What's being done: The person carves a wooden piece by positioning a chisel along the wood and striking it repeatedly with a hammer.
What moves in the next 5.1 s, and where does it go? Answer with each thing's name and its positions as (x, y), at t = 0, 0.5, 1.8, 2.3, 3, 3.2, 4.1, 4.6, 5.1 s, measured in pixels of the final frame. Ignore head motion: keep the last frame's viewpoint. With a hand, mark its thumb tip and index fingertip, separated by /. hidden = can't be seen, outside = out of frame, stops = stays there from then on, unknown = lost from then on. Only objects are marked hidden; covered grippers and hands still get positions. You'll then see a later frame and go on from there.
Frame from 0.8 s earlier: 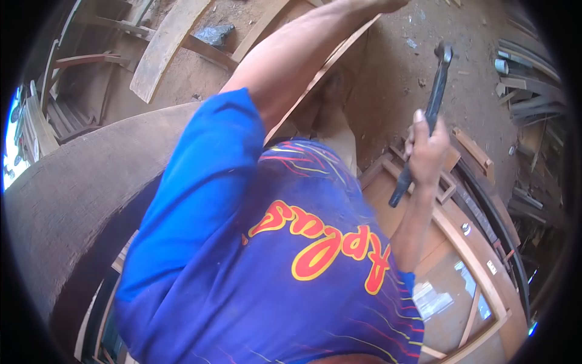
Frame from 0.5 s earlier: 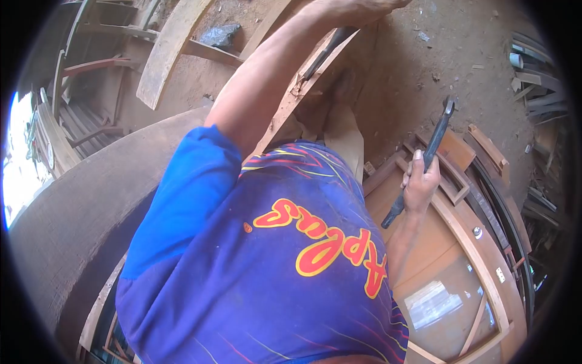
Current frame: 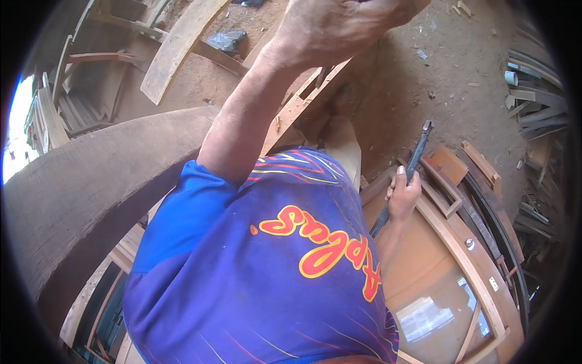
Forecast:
claw hammer with black handle: (412, 167) (402, 172) (435, 146) (434, 122) (443, 124) (448, 136) (420, 145) (409, 143) (405, 154)
chisel with wooden handle: (326, 71) (349, 20) (371, 50) (375, 50) (385, 34) hidden hidden outside outside
left hand: outside (400, 22)/(388, 0) (403, 77)/(394, 55) (405, 68)/(400, 42) (408, 41)/(407, 21) (407, 3)/outside outside outside (388, 6)/outside
right hand: (402, 166)/(399, 173) (394, 169)/(392, 175) (444, 190)/(452, 179) (461, 172)/(475, 157) (413, 150)/(423, 146) (428, 142)/(426, 145) (411, 145)/(409, 153) (399, 144)/(400, 152) (396, 156)/(397, 162)

